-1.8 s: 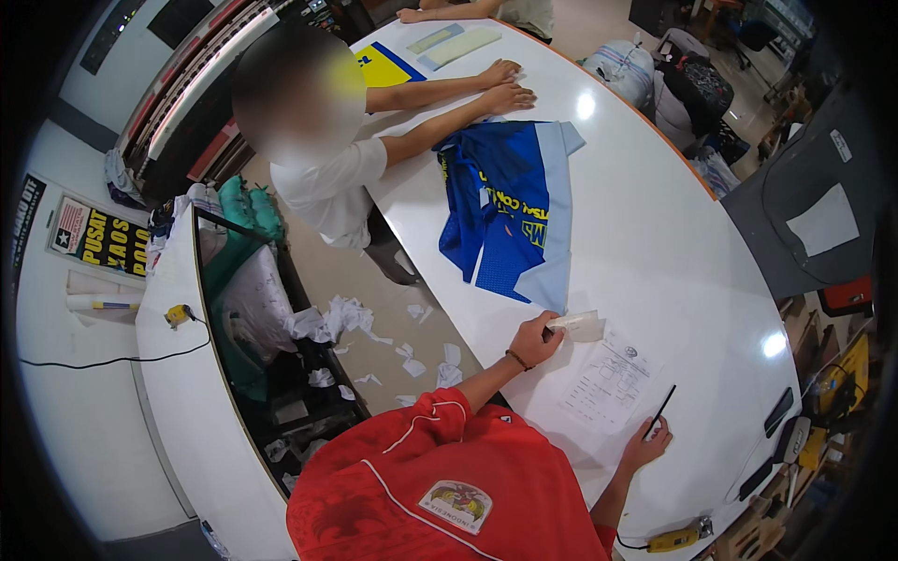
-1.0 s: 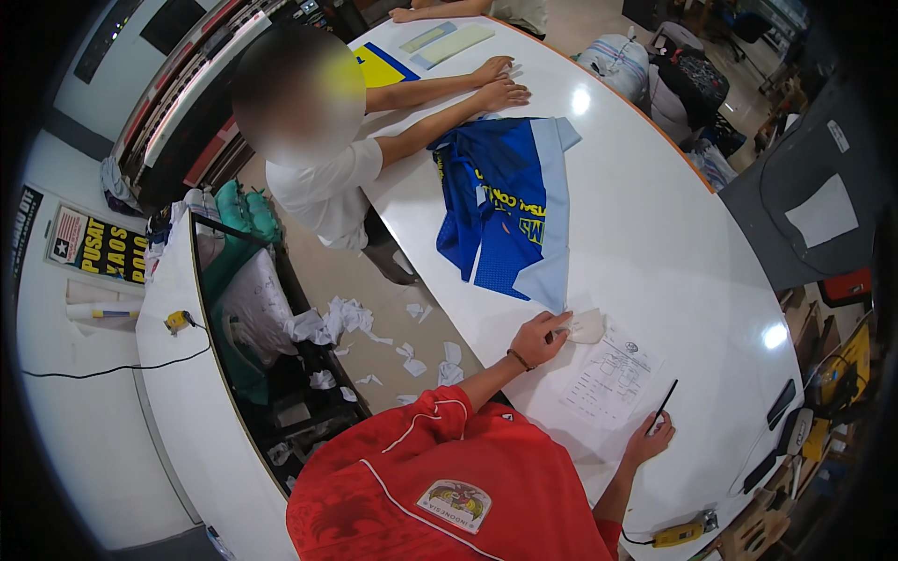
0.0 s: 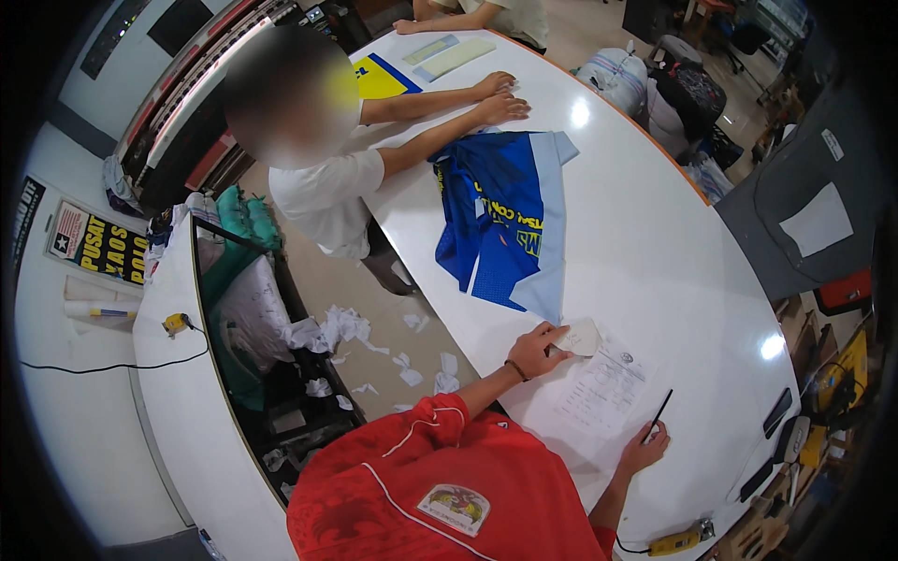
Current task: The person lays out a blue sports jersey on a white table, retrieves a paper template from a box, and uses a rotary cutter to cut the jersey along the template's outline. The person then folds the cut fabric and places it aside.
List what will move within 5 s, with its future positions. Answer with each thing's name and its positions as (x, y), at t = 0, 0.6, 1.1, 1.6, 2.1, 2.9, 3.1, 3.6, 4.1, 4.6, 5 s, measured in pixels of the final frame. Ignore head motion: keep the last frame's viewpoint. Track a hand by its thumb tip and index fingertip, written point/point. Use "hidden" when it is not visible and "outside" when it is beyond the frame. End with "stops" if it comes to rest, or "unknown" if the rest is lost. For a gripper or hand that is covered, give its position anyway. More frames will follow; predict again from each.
blue printed jersey front panel: (511, 222) (511, 222) (511, 222) (511, 222) (511, 222) (511, 222) (513, 214) (521, 227) (539, 241) (554, 261) (562, 260)
curved white paper template: (579, 338) (579, 343) (579, 339) (585, 343) (593, 319) (637, 408) (672, 408) (665, 412) (668, 423) (667, 412) (666, 421)
black pen: (658, 415) (657, 417) (657, 413) (660, 416) (670, 420) (674, 425) (692, 434) (651, 409) (645, 404) (670, 423) (686, 457)
left hand: (569, 355)/(566, 329) (567, 362)/(567, 334) (569, 361)/(566, 330) (562, 360)/(564, 334) (572, 340)/(573, 340) (592, 382)/(604, 360) (570, 328)/(561, 299) (573, 334)/(576, 327) (597, 360)/(606, 340) (574, 415)/(595, 401) (565, 375)/(578, 347)
right hand: (652, 424)/(659, 422) (651, 426)/(659, 425) (652, 423)/(659, 421) (647, 424)/(657, 423) (654, 428)/(659, 426) (656, 413)/(659, 406) (680, 427)/(684, 428) (644, 411)/(642, 404) (634, 409)/(651, 398) (659, 421)/(668, 413) (675, 450)/(686, 451)

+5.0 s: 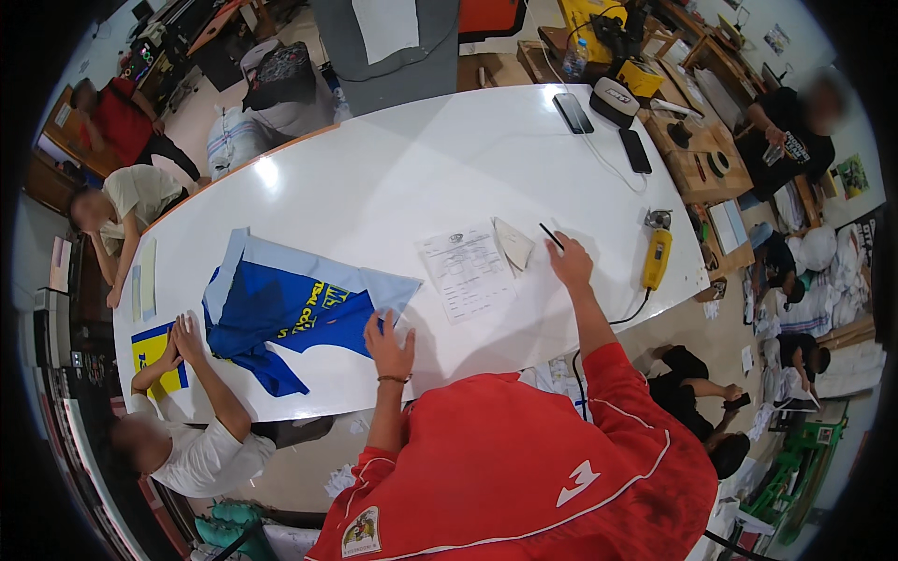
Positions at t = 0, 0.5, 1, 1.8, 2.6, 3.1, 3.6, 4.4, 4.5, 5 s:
blue printed jersey front panel: (306, 297) (310, 302) (308, 303) (308, 312) (340, 326) (313, 366) (370, 274) (386, 261) (388, 275) (398, 286)
curved white paper template: (514, 244) (573, 227) (589, 231) stops
black pen: (551, 237) (572, 242) (555, 245) (571, 250) stops
printed paper order form: (466, 271) (466, 271) (466, 271) (470, 262) (491, 239) stops
left hand: (412, 332)/(391, 312) (394, 334)/(369, 314) (393, 334)/(369, 316) (401, 330)/(400, 325) (385, 329)/(387, 305) (408, 323)/(396, 305) (256, 319)/(238, 311) (288, 357)/(278, 341) (302, 368)/(287, 354) (329, 367)/(316, 380)
right hand: (547, 243)/(557, 230) (569, 248)/(580, 230) (560, 260)/(564, 249) (480, 294)/(483, 267) (481, 295)/(469, 286) (453, 283)/(437, 282) (526, 133)/(520, 120) (511, 261)/(489, 252) (505, 285)/(490, 273) (536, 285)/(552, 278)

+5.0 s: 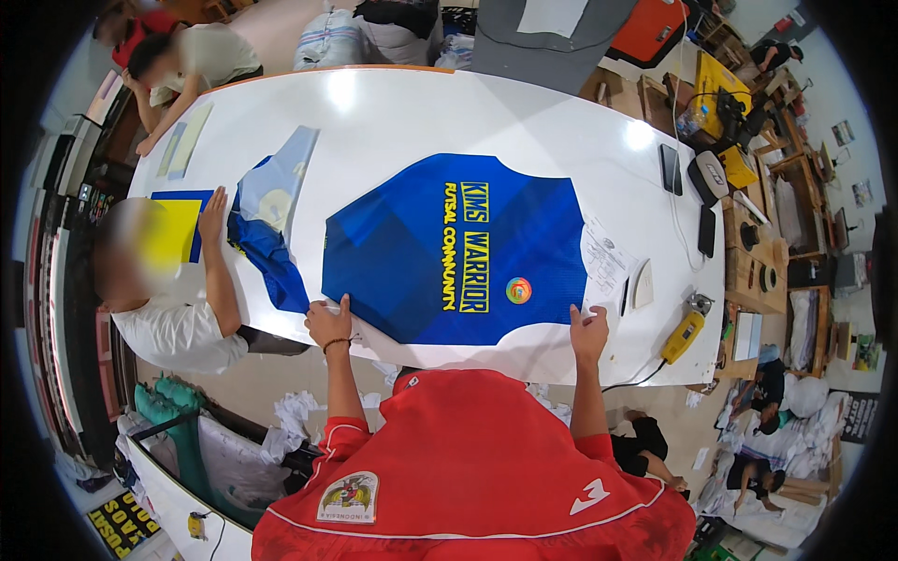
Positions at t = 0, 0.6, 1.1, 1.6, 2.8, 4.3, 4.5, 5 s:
blue printed jersey front panel: (456, 252) (446, 263) (454, 130) (424, 186) (426, 145) (443, 258) (449, 258) (465, 249)
left hand: (347, 298)/(326, 304) (289, 265)/(311, 255) (264, 92)/(277, 84) (305, 221)/(310, 216) (218, 141)/(217, 118) (299, 301)/(294, 291) (310, 286)/(299, 276) (401, 316)/(401, 306)
right hand: (576, 310)/(591, 311) (625, 278)/(621, 268) (652, 146)/(646, 141) (583, 239)/(588, 247) (655, 151)/(664, 123) (620, 304)/(621, 303) (643, 294)/(659, 291) (648, 295)/(650, 297)

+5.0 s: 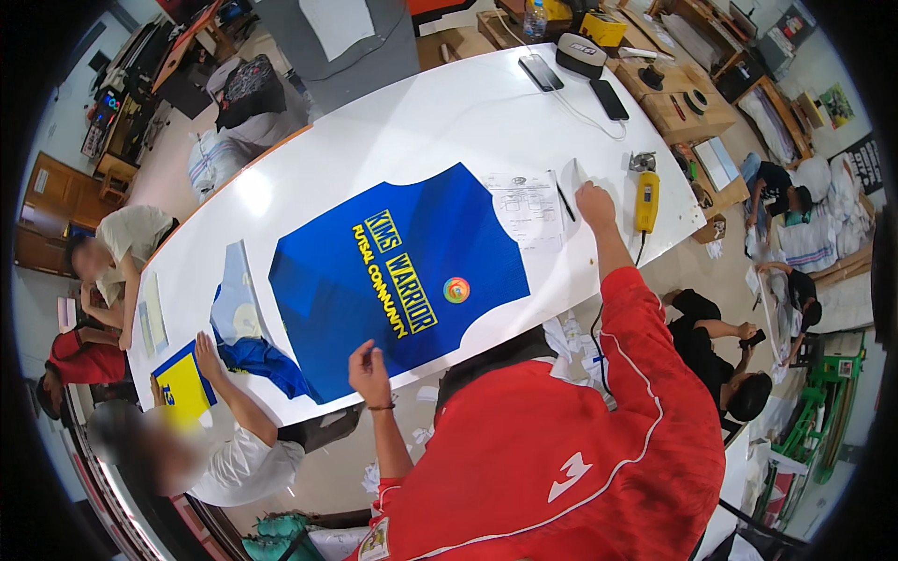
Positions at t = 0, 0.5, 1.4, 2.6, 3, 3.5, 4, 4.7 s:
curved white paper template: (578, 178) (532, 193) (606, 398) (710, 253) (696, 227) (688, 224) (683, 226) hidden
left hand: (375, 350)/(371, 343) (504, 404)/(514, 396) (618, 409)/(621, 390) (738, 203)/(736, 198) (737, 200)/(732, 191) (743, 202)/(736, 196) (746, 196)/(740, 196) (750, 186)/(743, 193)
right hand: (582, 194)/(586, 194) (526, 212)/(529, 213) (611, 412)/(608, 406) (720, 251)/(715, 251) (703, 226)/(701, 230) (692, 219)/(695, 220) (686, 224)/(686, 219) (681, 227)/(678, 226)

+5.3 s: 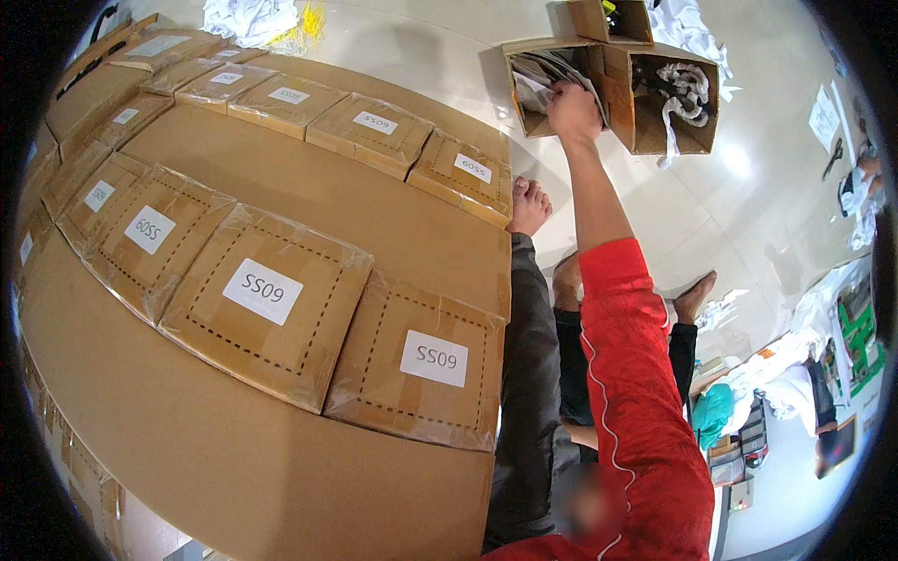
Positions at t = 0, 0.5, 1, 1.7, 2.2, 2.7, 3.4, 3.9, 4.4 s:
curved white paper template: hidden hidden hidden hidden hidden (541, 93) (541, 122) outside outside
left hand: outside outside outside outside outside outside outside/(445, 556) outside outside
right hand: (553, 100)/(558, 90) (571, 99)/(570, 88) (548, 120)/(545, 115) (542, 107)/(541, 89) (545, 116)/(543, 99) (543, 111)/(552, 87) (559, 130)/(570, 142) outside outside

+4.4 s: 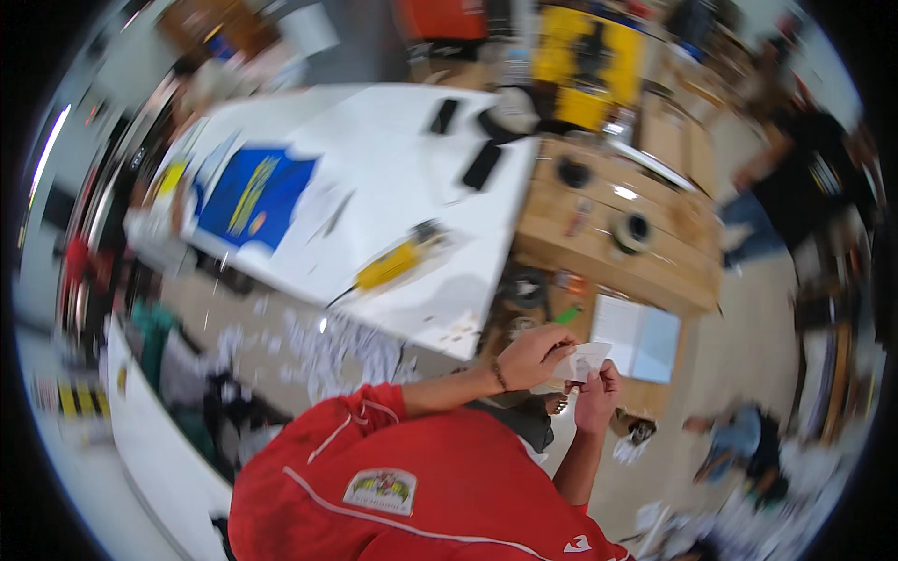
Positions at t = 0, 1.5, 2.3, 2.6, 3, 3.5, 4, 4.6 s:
blue printed jersey front panel: (255, 196) (255, 196) (264, 206) (273, 209) (267, 198) (292, 196) stops
curved white paper template: (584, 362) (232, 317) (291, 268) (299, 266) (284, 266) (334, 199) stops
left hand: (570, 351)/(574, 338) (223, 328)/(227, 327) (215, 259)/(213, 248) (215, 253)/(215, 244) (211, 217)/(212, 217) (241, 168)/(243, 162) (244, 159)/(245, 156) (251, 156)/(251, 155)
right hand: (584, 373)/(590, 369) (235, 320)/(232, 312) (284, 268)/(289, 262) (292, 268)/(291, 265) (293, 241)/(293, 239) (332, 176)/(340, 173) stops

